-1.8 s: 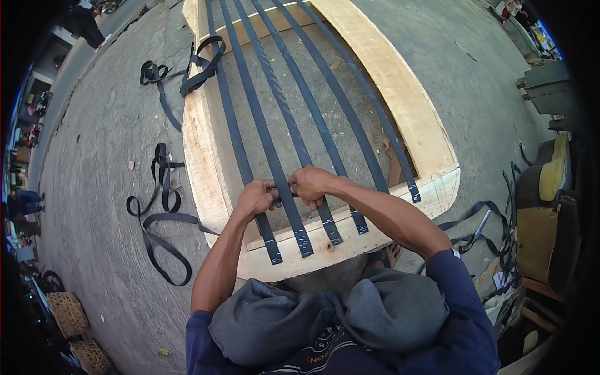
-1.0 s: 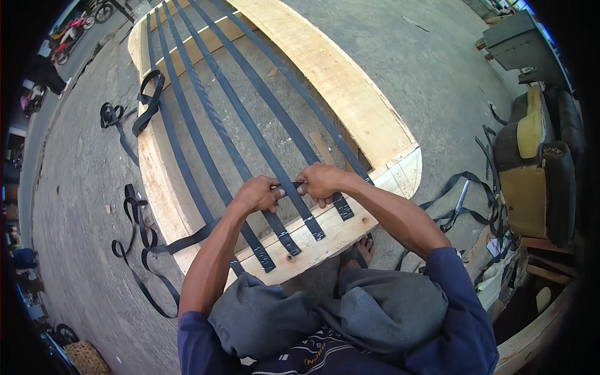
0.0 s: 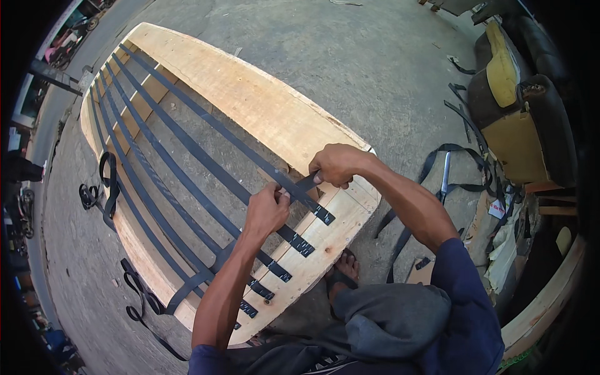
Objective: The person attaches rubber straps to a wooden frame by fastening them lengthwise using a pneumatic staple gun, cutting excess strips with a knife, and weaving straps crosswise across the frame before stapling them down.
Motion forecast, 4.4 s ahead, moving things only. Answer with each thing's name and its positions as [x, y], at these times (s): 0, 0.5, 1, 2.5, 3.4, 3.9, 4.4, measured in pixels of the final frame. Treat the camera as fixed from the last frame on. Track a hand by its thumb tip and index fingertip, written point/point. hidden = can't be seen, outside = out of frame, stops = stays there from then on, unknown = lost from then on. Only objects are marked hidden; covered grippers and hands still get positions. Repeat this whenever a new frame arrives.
black rubber strap: [221, 258] [257, 221] [256, 218] [251, 239] [259, 228] [256, 234] [253, 234]
blue pneumatic staple gun: hidden [418, 309] [418, 309] [385, 133] [370, 131] [374, 139] [392, 202]
left hand: [282, 192]/[283, 190] [327, 150]/[327, 135] [315, 167]/[310, 152] [329, 173]/[325, 161] [333, 171]/[328, 158] [332, 172]/[328, 159] [219, 263]/[208, 244]
right hand: [328, 179]/[320, 176] [400, 177]/[400, 159] [406, 328]/[416, 319] [392, 146]/[392, 141] [372, 144]/[374, 141] [371, 153]/[372, 144] [395, 219]/[399, 211]

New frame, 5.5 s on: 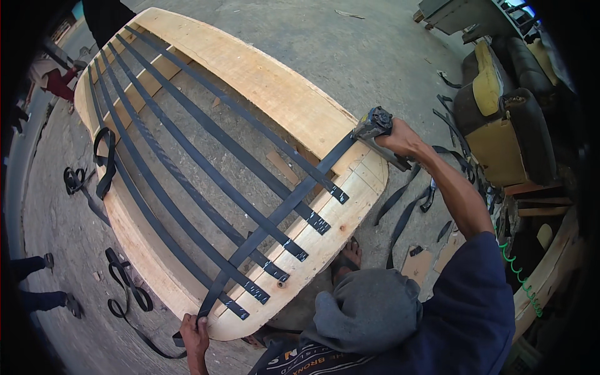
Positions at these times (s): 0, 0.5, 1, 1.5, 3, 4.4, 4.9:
black rubber strap: [267, 228] [277, 214] [274, 216] [272, 220] [253, 242] [297, 167] [297, 167]
blue pneumatic staple gun: [377, 128] [396, 189] [373, 235] [374, 184] [207, 302] [369, 232] [373, 243]
left hand: [204, 315]/[200, 320] [192, 317]/[191, 323] [207, 311]/[209, 322] [216, 304]/[224, 305] [222, 298]/[225, 307] [286, 201]/[291, 176] [194, 274]/[185, 266]
right hand: [375, 137]/[377, 135] [392, 204]/[394, 199] [369, 240]/[374, 221] [376, 183]/[385, 176] [254, 293]/[242, 273] [361, 242]/[371, 217] [421, 199]/[431, 197]

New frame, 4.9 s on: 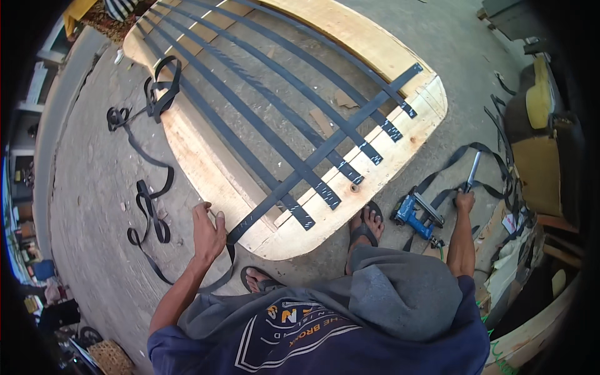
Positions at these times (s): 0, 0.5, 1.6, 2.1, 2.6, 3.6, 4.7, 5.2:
black rubber strap: [323, 152] [315, 164] [330, 149] stops
long black rubber strap: hidden hidden [131, 229] [151, 213] [150, 222] [185, 211] [267, 136] [294, 113]
black-handled knife: [472, 175] [250, 204] [417, 122] [463, 178] stops
left hand: [220, 212]/[212, 203] [231, 244]/[229, 244] [181, 243]/[186, 241] [239, 169]/[247, 169] [241, 168]/[244, 172] [275, 131]/[274, 130] [324, 81]/[320, 73] [378, 59]/[374, 53]
right hand: [456, 186]/[465, 187] [311, 212]/[313, 198] [414, 163]/[422, 154] [441, 154]/[449, 147] [266, 139]/[269, 139] [309, 117]/[315, 118] [391, 49]/[391, 51] [433, 160]/[432, 151]

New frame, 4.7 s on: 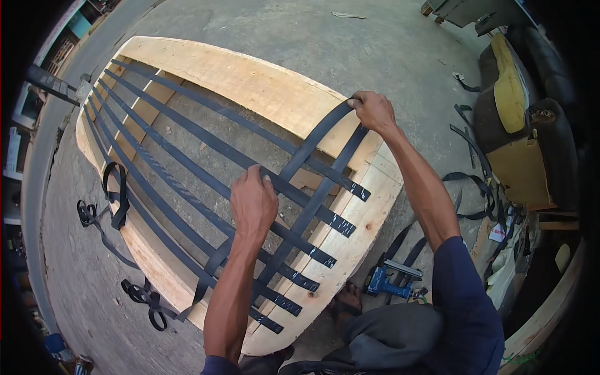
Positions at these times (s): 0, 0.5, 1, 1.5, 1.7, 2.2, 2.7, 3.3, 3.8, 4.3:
long black rubber strap: [220, 255] [243, 219] [245, 218] [250, 213] [250, 215] [250, 214] [241, 218] [246, 265] [254, 255] [236, 282]
blue pneumatic staple gun: [390, 281] [390, 281] [394, 276] [358, 86] [346, 87] [352, 88] [352, 122] [344, 144] [288, 155] [199, 272]
left hand: [266, 178]/[260, 166] [326, 124]/[321, 116] [328, 122]/[322, 116] [330, 121]/[324, 115] [332, 120]/[326, 114] [329, 121]/[324, 116] [200, 288]/[189, 279] [212, 347]/[218, 355] [193, 322]/[198, 331] [207, 321]/[212, 328]
right hand: [340, 107]/[341, 107] [403, 230]/[401, 220] [399, 286]/[399, 267] [372, 105]/[378, 106] [353, 101]/[363, 101] [362, 104]/[373, 106] [364, 138]/[365, 131] [356, 154]/[360, 134] [302, 172]/[312, 159] [219, 284]/[227, 270]

